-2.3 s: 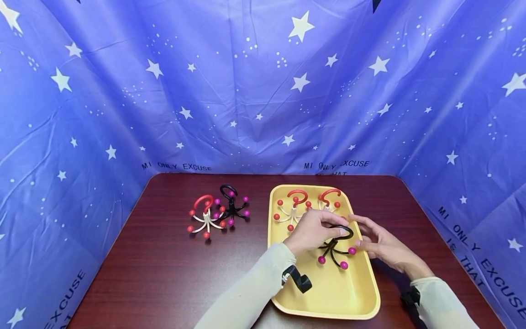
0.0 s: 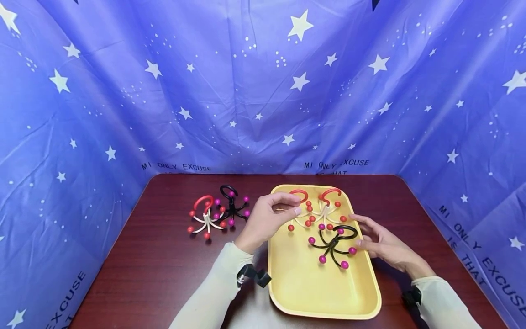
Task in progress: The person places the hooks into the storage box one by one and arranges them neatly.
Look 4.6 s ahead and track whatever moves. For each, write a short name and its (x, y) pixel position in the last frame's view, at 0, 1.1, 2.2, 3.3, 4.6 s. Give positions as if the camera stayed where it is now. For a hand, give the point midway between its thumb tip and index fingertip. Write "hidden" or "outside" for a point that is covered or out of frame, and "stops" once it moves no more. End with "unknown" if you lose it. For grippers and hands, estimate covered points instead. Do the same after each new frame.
left hand: (305, 206) (233, 200) (202, 201) (207, 198) (200, 192)

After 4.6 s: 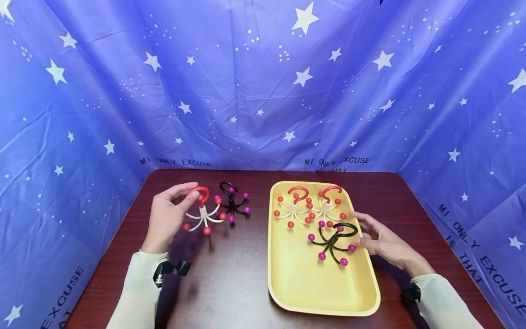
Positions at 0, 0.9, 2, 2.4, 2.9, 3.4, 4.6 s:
white and red hook: (204, 211) (222, 215) (259, 220) (272, 224) (286, 230) (294, 233) (295, 237)
left hand: (200, 189) (224, 192) (267, 198) (283, 202) (299, 208) (308, 213) (310, 219)

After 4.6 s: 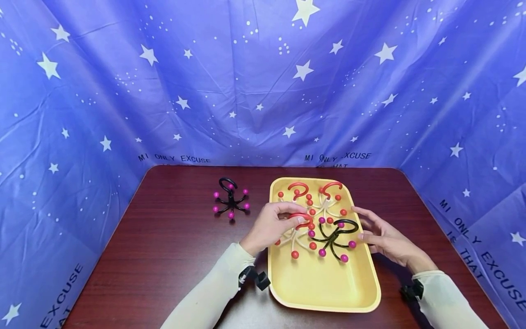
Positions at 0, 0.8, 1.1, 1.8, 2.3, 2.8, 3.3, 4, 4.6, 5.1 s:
left hand: (311, 216) (305, 216) (302, 211) (275, 192) (252, 183) (236, 176) (227, 176) stops

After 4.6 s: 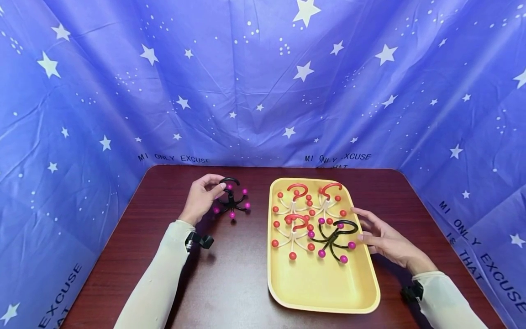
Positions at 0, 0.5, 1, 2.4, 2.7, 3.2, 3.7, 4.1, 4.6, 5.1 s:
black hook with magenta ball tips: (231, 199) (230, 196) (231, 196) (255, 220) (260, 225) (276, 240) (294, 251) (305, 256) (324, 267) (337, 276)
left hand: (228, 183) (227, 179) (227, 177) (252, 197) (260, 203) (279, 217) (299, 229) (310, 235) (331, 247) (344, 257)

